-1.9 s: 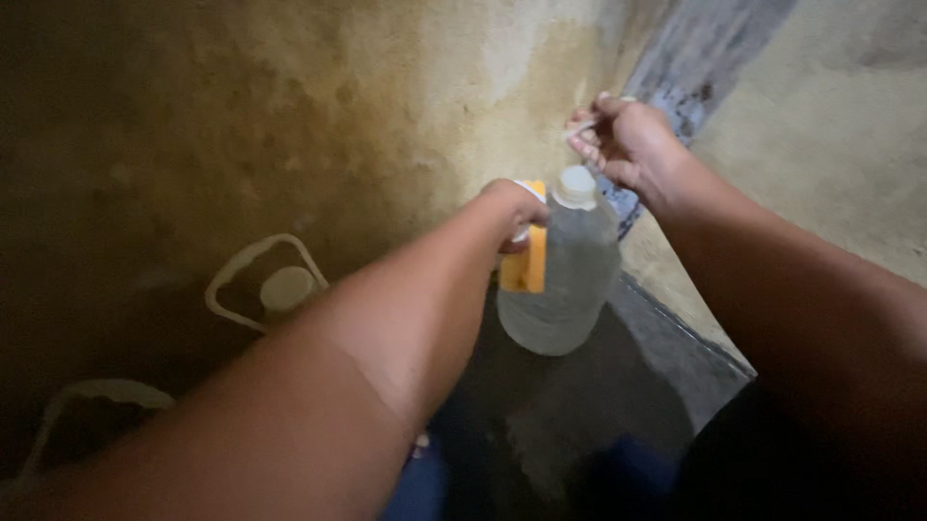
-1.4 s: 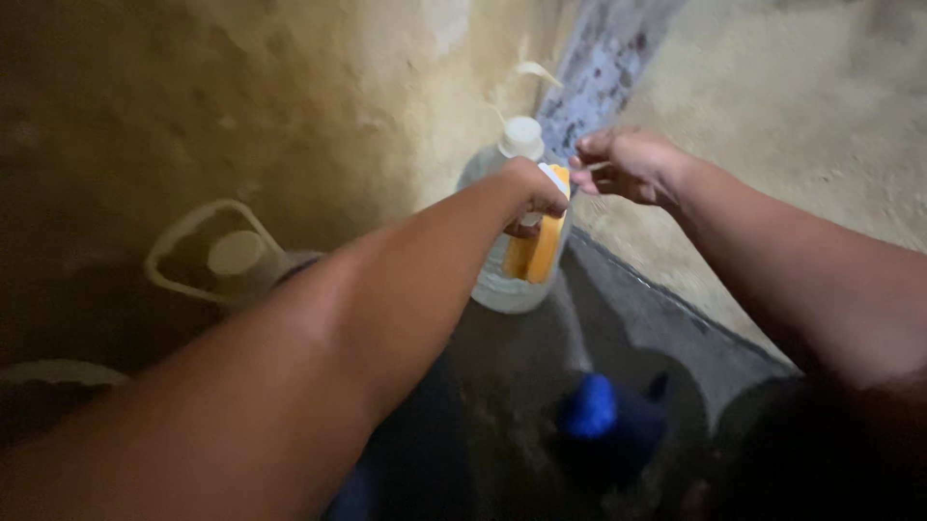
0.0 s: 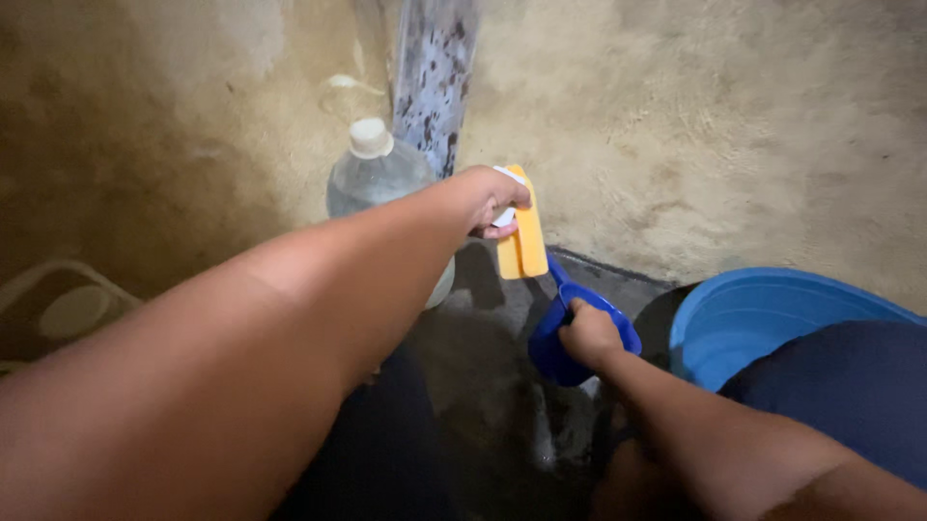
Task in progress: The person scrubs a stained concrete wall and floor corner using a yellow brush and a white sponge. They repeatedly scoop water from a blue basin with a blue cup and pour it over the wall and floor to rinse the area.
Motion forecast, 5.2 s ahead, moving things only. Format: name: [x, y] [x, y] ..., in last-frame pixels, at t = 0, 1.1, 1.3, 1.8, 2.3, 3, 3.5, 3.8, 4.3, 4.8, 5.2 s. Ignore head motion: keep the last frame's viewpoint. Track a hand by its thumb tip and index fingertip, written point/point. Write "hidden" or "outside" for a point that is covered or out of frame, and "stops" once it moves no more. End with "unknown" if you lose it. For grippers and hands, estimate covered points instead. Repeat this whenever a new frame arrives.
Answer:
yellow scrub brush: [520, 224] [622, 200] [655, 212] [840, 363] outside [822, 414] [726, 351] [685, 352] [664, 367] [693, 376] [714, 334]
small white rectangular sponge: [508, 198] [610, 174] [639, 188] [807, 324] [921, 443] [810, 371] [723, 321] [677, 323] [653, 339] stops
dark blue cup with handle: [579, 336] [622, 283] [684, 282] outside outside outside outside stops
left hand: [530, 203]/[520, 197] [639, 184]/[630, 180] [671, 191]/[660, 181] [851, 331]/[834, 321] outside [857, 390]/[843, 376] [749, 337]/[739, 324] [703, 334]/[693, 325] [678, 346]/[671, 344] [667, 320]/[664, 325] [685, 307]/[706, 329]
right hand: [566, 328]/[567, 310] [616, 289]/[624, 269] [671, 298]/[681, 278] [870, 509]/[891, 494] outside outside outside outside [745, 390]/[723, 385] [702, 361]/[697, 370] [696, 327]/[717, 329]

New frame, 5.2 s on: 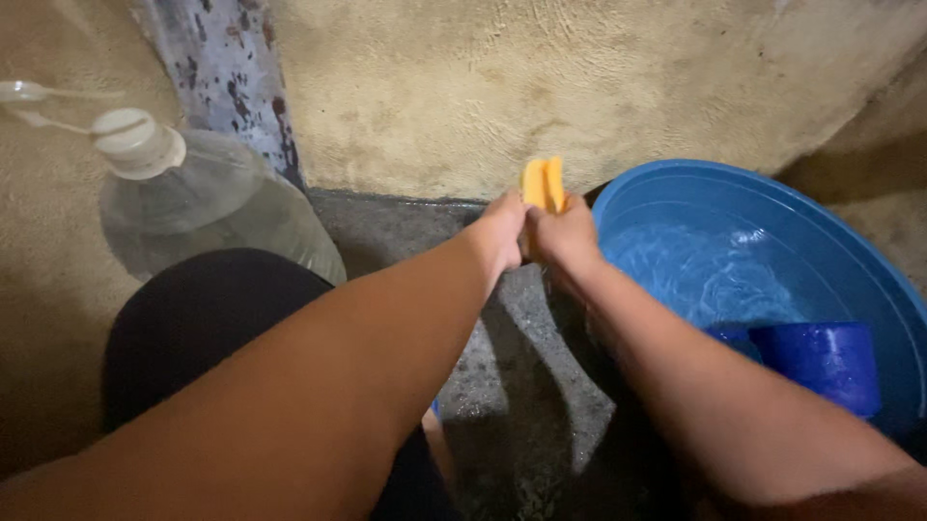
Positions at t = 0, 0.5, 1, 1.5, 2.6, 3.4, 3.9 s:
yellow scrub brush: [543, 203] [522, 212] [532, 216] [572, 262] [527, 326] [512, 301] [513, 319]
small white rectangular sponge: [498, 229] [496, 243] [515, 250] [527, 255] [470, 258] [447, 261] [447, 261]
left hand: [514, 187]/[538, 200] [500, 185]/[521, 192] [517, 176]/[538, 180] [508, 234]/[514, 237] [465, 264]/[435, 267] [466, 306]/[454, 292] [468, 318]/[458, 298]
right hand: [526, 204]/[544, 197] [511, 216]/[526, 205] [527, 211]/[531, 206] [560, 255]/[569, 255] [523, 338]/[540, 307] [512, 315]/[525, 279] [518, 342]/[528, 299]

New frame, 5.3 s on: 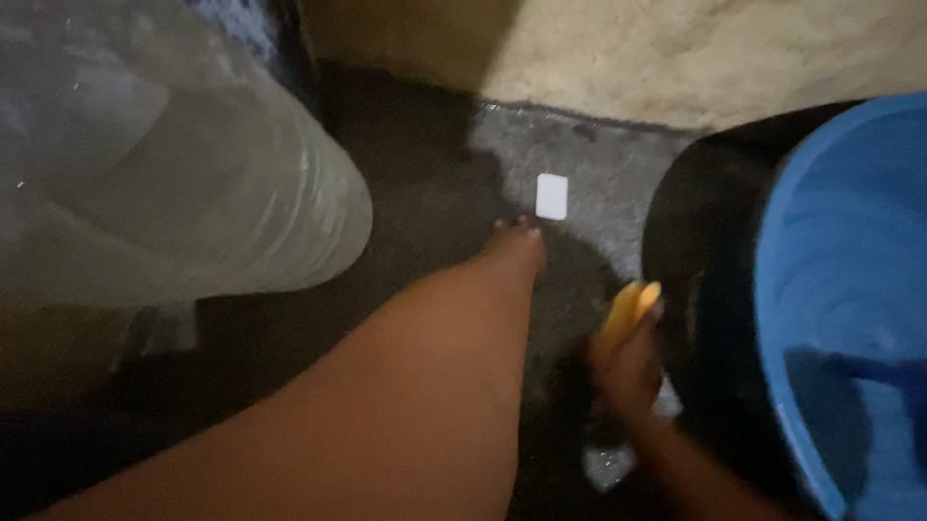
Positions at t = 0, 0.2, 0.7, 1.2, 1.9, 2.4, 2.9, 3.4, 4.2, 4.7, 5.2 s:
yellow scrub brush: [627, 318] [670, 244] [545, 288] [552, 290] [590, 269] [675, 268] [659, 223] [647, 364] [641, 293] [653, 354] [642, 294]
left hand: [534, 263]/[535, 238] [532, 269]/[538, 237] [519, 260]/[513, 217] [591, 202]/[581, 168] [571, 224]/[542, 192] [567, 254]/[566, 218] [583, 276]/[584, 229] [514, 274]/[520, 228] [546, 230]/[556, 209] [544, 219]/[546, 211] [535, 223]/[535, 211]
right hand: [617, 319]/[636, 321] [640, 252]/[667, 250] [542, 311]/[573, 261] [539, 300]/[576, 254] [573, 284]/[608, 246] [660, 275]/[713, 252] [674, 243]/[718, 219] [642, 380]/[666, 354] [640, 294]/[634, 298] [618, 376]/[649, 354] [630, 343]/[645, 327]

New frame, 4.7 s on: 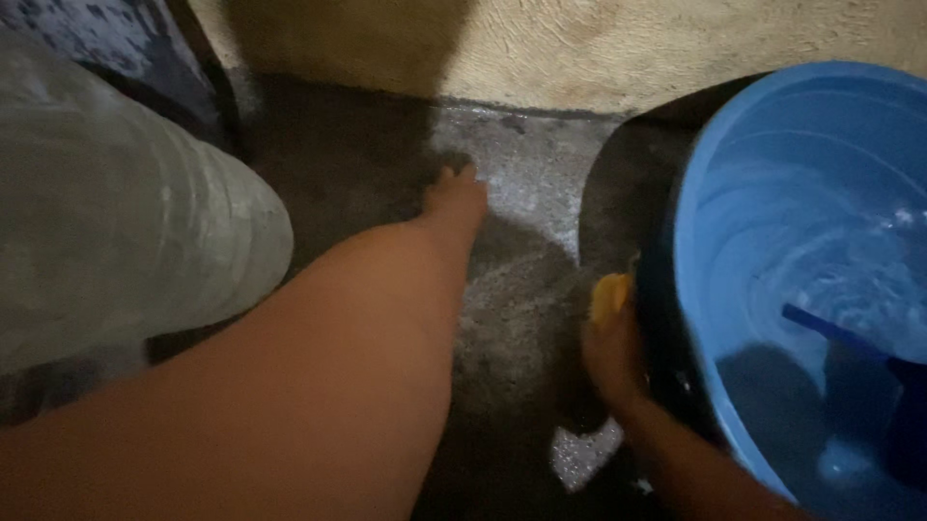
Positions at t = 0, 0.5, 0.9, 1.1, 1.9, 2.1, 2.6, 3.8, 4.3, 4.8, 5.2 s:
yellow scrub brush: [610, 304] [593, 253] [475, 297] [568, 242] [591, 248] [511, 336] [526, 236] [587, 302] stops
small white rectangular sponge: hidden hidden [463, 171] [449, 173] [445, 171] [442, 164] [475, 162] [681, 180] [727, 140] [695, 144] [550, 143]
dark blue cup with handle: [905, 391] [905, 391] [905, 391] [905, 391] [905, 391] [905, 391] [905, 391] [905, 391] outside outside outside
left hand: [475, 198]/[478, 191] [467, 204]/[467, 193] [473, 168]/[466, 163] [479, 172]/[468, 164] [477, 171]/[467, 160] [481, 168]/[472, 156] [504, 169]/[498, 156] [641, 170]/[636, 154] [662, 148]/[655, 139] [634, 149]/[630, 139] [551, 118]/[554, 109]
right hand: [576, 330]/[602, 302] [589, 300]/[600, 281] [468, 323]/[486, 288] [551, 264]/[584, 225] [561, 261]/[592, 222] [515, 345]/[534, 297] [496, 247]/[521, 223] [782, 303]/[772, 312] [926, 335]/[879, 350] [814, 319]/[804, 331] [739, 295]/[738, 304]

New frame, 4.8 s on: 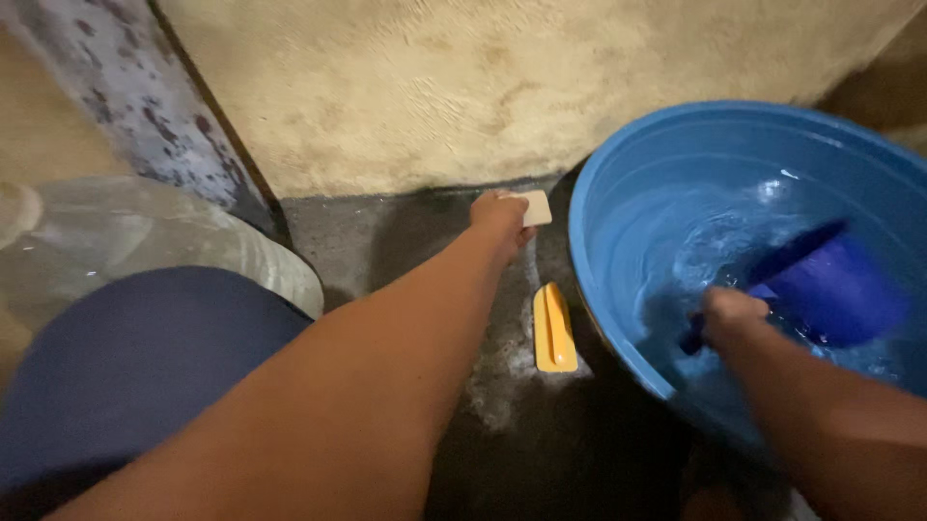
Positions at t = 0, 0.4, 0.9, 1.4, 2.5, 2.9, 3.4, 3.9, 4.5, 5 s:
yellow scrub brush: [553, 329] [553, 329] [553, 329] [553, 329] [553, 329] [553, 329] [553, 329] [553, 329] [553, 329] [572, 379]
small white rectangular sponge: [529, 208] [451, 210] [437, 203] [408, 226] [406, 228] [444, 225] [489, 252] [549, 313] [580, 368] [569, 377]
dark blue cup with handle: [829, 287] [679, 296] [620, 119] [627, 243] [458, 226] [529, 319] [824, 451] [904, 474] [918, 447] [847, 427]
left hand: [522, 203]/[517, 195] [447, 201]/[448, 193] [424, 188]/[427, 171] [393, 214]/[396, 201] [392, 217]/[395, 207] [434, 217]/[437, 205] [476, 229]/[484, 234] [551, 293]/[554, 301] [585, 349]/[586, 358] [574, 354]/[574, 364]
right hand: [714, 286]/[713, 298] [651, 286]/[653, 294] [620, 125]/[622, 138] [638, 151]/[643, 166] [567, 213]/[590, 224] [631, 218]/[635, 234] [771, 305]/[768, 317] [770, 350]/[768, 354] [756, 387]/[767, 375] [735, 409]/[748, 389]

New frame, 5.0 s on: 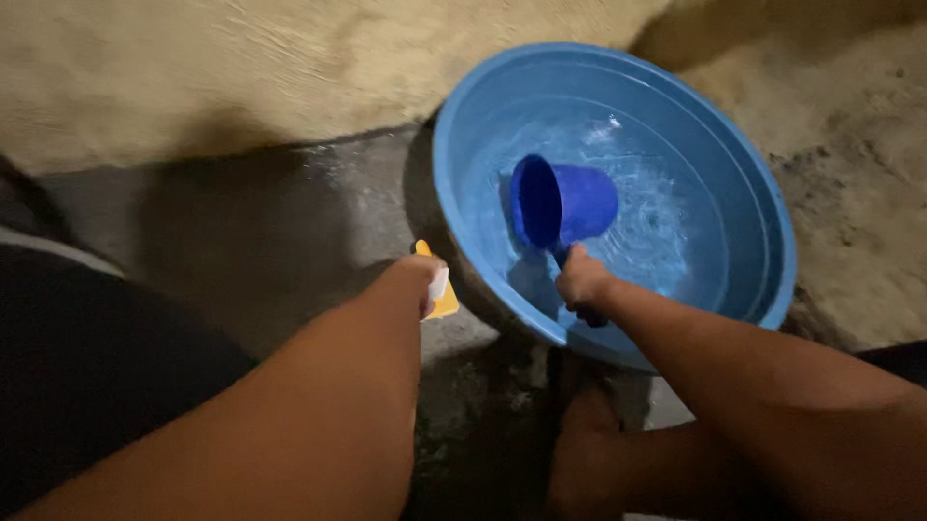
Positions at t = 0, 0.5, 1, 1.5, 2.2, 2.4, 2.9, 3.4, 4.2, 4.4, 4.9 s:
yellow scrub brush: [435, 282] [281, 188] [110, 100] [84, 138] [2, 154] [41, 157] [70, 129] [94, 122] [187, 152] [172, 149] [254, 108]
small white rectangular sponge: [436, 285] [366, 174] [296, 110] [285, 131] [205, 151] [225, 159] [255, 151] [268, 150] [334, 167] [323, 171] [403, 138]
dark blue cup with handle: [562, 203] [532, 222] outside [499, 108] outside [359, 7] [182, 13] outside outside [454, 71] [592, 195]
left hand: [438, 263]/[439, 272] [374, 143]/[375, 156] [305, 59]/[303, 79] [302, 93]/[297, 111] [227, 109]/[225, 131] [240, 115]/[238, 136] [276, 114]/[271, 134] [292, 117]/[286, 137] [364, 134]/[351, 152] [341, 144]/[318, 150] [424, 106]/[413, 106]
right hand: [566, 280]/[576, 263] [541, 210]/[550, 218] outside [528, 54]/[538, 62] outside [416, 51]/[427, 68] [328, 75]/[357, 91] [338, 74]/[358, 75] [447, 85]/[459, 77] [512, 100]/[522, 117] [531, 102]/[540, 103]

